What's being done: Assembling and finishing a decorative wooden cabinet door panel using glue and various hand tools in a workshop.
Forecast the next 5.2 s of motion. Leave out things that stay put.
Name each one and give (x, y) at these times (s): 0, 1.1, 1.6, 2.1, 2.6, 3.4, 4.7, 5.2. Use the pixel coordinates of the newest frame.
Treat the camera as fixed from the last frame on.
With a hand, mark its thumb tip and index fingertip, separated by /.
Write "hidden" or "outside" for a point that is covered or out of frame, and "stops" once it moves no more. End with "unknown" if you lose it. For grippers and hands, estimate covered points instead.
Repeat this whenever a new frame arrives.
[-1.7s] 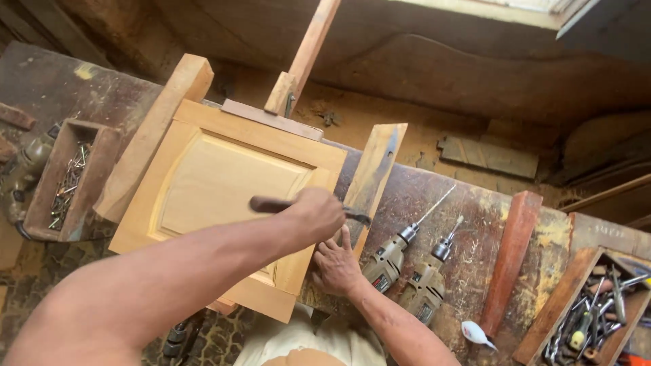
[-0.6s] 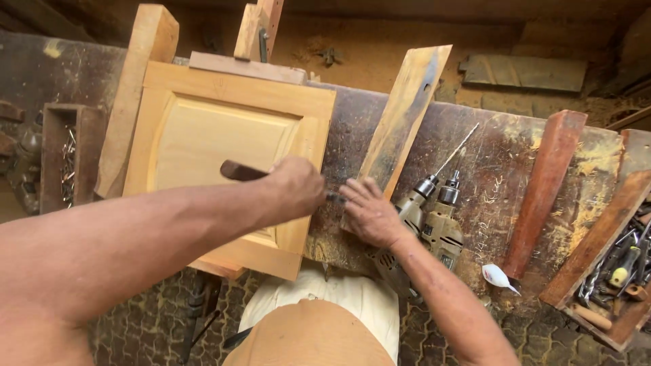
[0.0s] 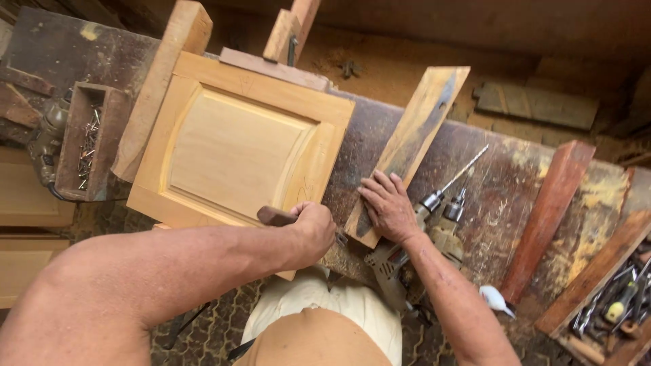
claw hammer with dark wooden handle: (297, 224) (95, 138) (51, 182) (83, 202) (163, 255) (339, 226) hidden hidden
wooden block with dark streak: (409, 153) (392, 141) stops
long bar clamp with screw handle: (288, 39) (288, 39) (288, 39) (288, 39) (288, 39) (288, 39) (279, 39) (229, 48)
left hand: (298, 245)/(304, 233) (105, 131)/(110, 136) (71, 176)/(72, 176) (94, 196)/(98, 198) (172, 274)/(164, 278) (336, 266)/(334, 258) (219, 286)/(229, 288) (158, 338)/(163, 338)
right hand: (366, 203)/(361, 187) (338, 184)/(352, 196) (330, 181)/(345, 196) (329, 181)/(339, 193) (318, 181)/(328, 186) (377, 265)/(383, 251) (197, 212)/(176, 194) (189, 209)/(176, 195)

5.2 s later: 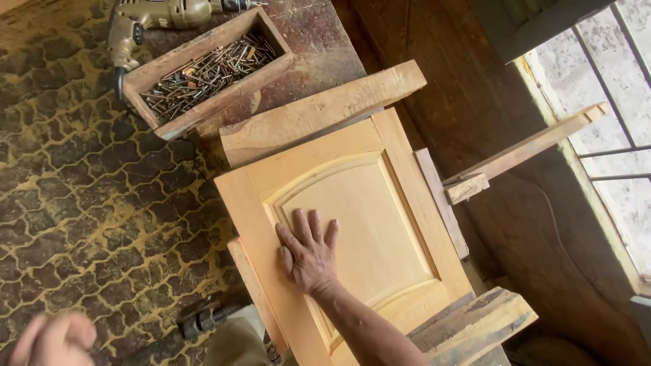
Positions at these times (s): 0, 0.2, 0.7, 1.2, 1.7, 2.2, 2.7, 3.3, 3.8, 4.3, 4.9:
long pale wooden beam: (322, 113) (322, 113) (322, 113) (322, 113) (322, 113) (322, 113) (322, 113) (322, 113) (322, 113) (312, 118) (292, 153)
long bar clamp with screw handle: (466, 185) (472, 196) (470, 194) (456, 181) (458, 164) (464, 163) (467, 172) (468, 176) (459, 174) stops
left hand: (77, 331)/(81, 331) (55, 351)/(80, 353) outside outside (205, 360)/outside (186, 354)/(203, 359) outside (203, 359)/(194, 362) (202, 204)/(188, 202) (255, 171)/(232, 131) (231, 229)/(207, 191)
right hand: (283, 252)/(281, 225) (284, 248)/(286, 222) (349, 204)/(373, 171) (365, 192)/(388, 165) (366, 189)/(383, 161) (354, 235)/(380, 212) (347, 234)/(381, 210) (352, 180)/(382, 158) (378, 227)/(403, 214) (403, 313)/(402, 327) (405, 309)/(395, 317)

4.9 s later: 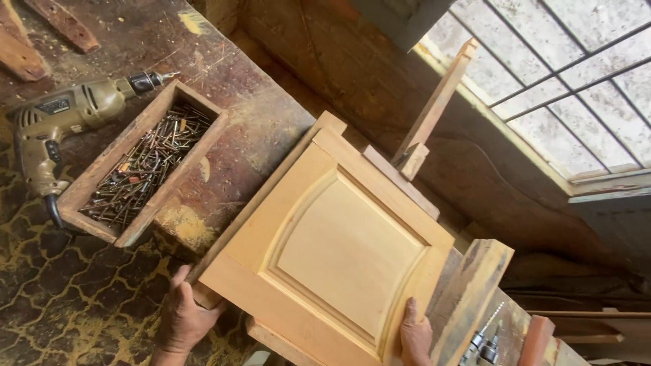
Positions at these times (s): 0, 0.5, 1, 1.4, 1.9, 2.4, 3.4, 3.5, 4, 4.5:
claw hammer with dark wooden handle: hidden (396, 362) (396, 362) outside outside outside stops
wooden block with dark streak: (468, 303) (468, 303) (478, 318) (470, 315) (470, 315) (470, 315) (427, 333) (431, 331) (438, 308) (436, 302)
long pale wooden beam: (259, 201) (333, 131) stops
wooden cabinet door panel: (338, 256) (336, 255) (336, 255) (336, 255) (336, 255) (336, 260) (344, 263) (344, 261) (346, 254) (350, 253)
left hand: (229, 301)/(192, 275) outside/(191, 350) outside outside outside outside (338, 359)/(336, 344) (337, 360)/(337, 344) (338, 356)/(340, 342) (339, 362)/(340, 350)
right hand: (412, 301)/(405, 311) (413, 326)/(408, 323) (459, 334)/(483, 326) outside/(480, 355) outside outside (432, 328)/(449, 318) (436, 327)/(451, 315) (438, 312)/(444, 298) (434, 305)/(436, 290)

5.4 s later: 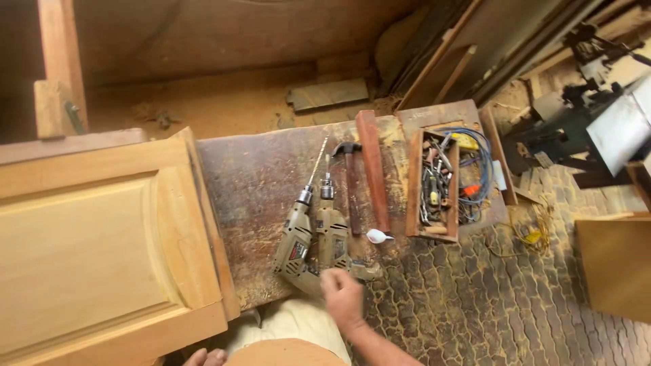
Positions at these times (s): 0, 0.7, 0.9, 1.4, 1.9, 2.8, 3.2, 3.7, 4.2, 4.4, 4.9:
claw hammer with dark wooden handle: (351, 183) (351, 183) (351, 183) (351, 183) (351, 183) (325, 185) outside outside outside outside (278, 321)
small white glue bottle: (377, 236) (335, 251) (260, 306) (212, 361) (249, 273) (249, 244) stops
left hand: (210, 345)/(217, 341) (254, 344)/(247, 328) (256, 343)/(237, 317) (216, 365)/(204, 362) (254, 275)/(244, 263) (226, 317)/(222, 305) outside outside outside outside (274, 333)/(272, 340)
right hand: (324, 274)/(324, 269) (329, 260)/(334, 242) (266, 310)/(261, 293) (245, 332)/(237, 317) (264, 269)/(260, 254) (329, 247)/(329, 234) (217, 321)/(196, 315) (136, 171)/(136, 135) (133, 174)/(134, 139) (133, 173)/(134, 139) (125, 179)/(123, 145)

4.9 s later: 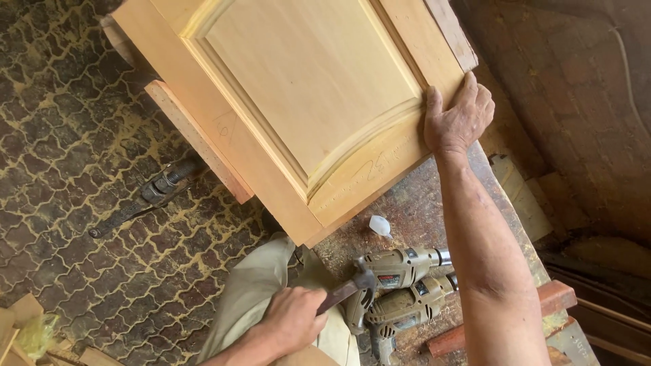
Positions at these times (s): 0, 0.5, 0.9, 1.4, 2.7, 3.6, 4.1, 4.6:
claw hammer with dark wooden handle: (325, 300) (322, 278) (318, 273) (275, 283) (421, 328) (419, 334) stops
small white glue bottle: (380, 226) (380, 226) (380, 226) (380, 226) (387, 247) (291, 235) (281, 240) (277, 236)
left hand: (321, 312)/(314, 311) (321, 286)/(317, 283) (317, 284)/(310, 284) (263, 296)/(261, 292) (397, 254)/(398, 243) (291, 247)/(285, 244) (280, 246)/(273, 245) (275, 244)/(266, 244)
right hand: (430, 90)/(469, 74) (428, 92)/(469, 74) (434, 90)/(475, 75) (425, 218)/(432, 208) (431, 307)/(425, 319) (433, 305)/(428, 324) stops

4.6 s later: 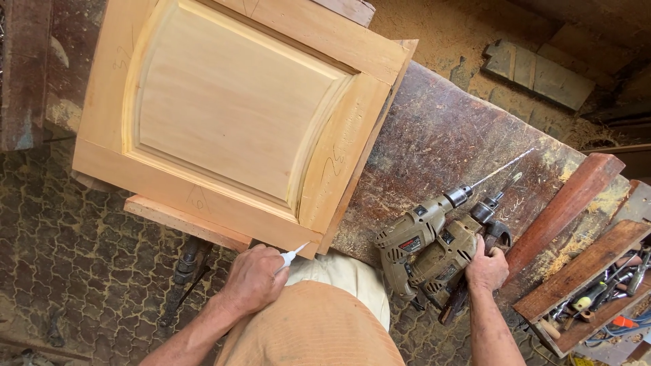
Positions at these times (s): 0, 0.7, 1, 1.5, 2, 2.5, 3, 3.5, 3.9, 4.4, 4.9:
small white glue bottle: (288, 258) (285, 246) (278, 244) (289, 225) (370, 82) (359, 80) (353, 77) (260, 54) outside outside outside
left hand: (284, 270)/(278, 273) (282, 258)/(275, 263) (276, 256)/(268, 262) (290, 237)/(284, 230) (361, 97)/(351, 99) (350, 94)/(339, 98) (343, 91)/(332, 97) (269, 68)/(258, 72) (122, 5)/(119, 20) outside/(128, 13) outside/(126, 18)
right hand: (478, 236)/(481, 256) (478, 235)/(481, 255) (478, 235)/(481, 254) (478, 233)/(481, 249) (474, 236)/(474, 255) (473, 237)/(470, 256) (473, 236)/(472, 256) (479, 206)/(484, 207) (304, 136)/(316, 114) stops

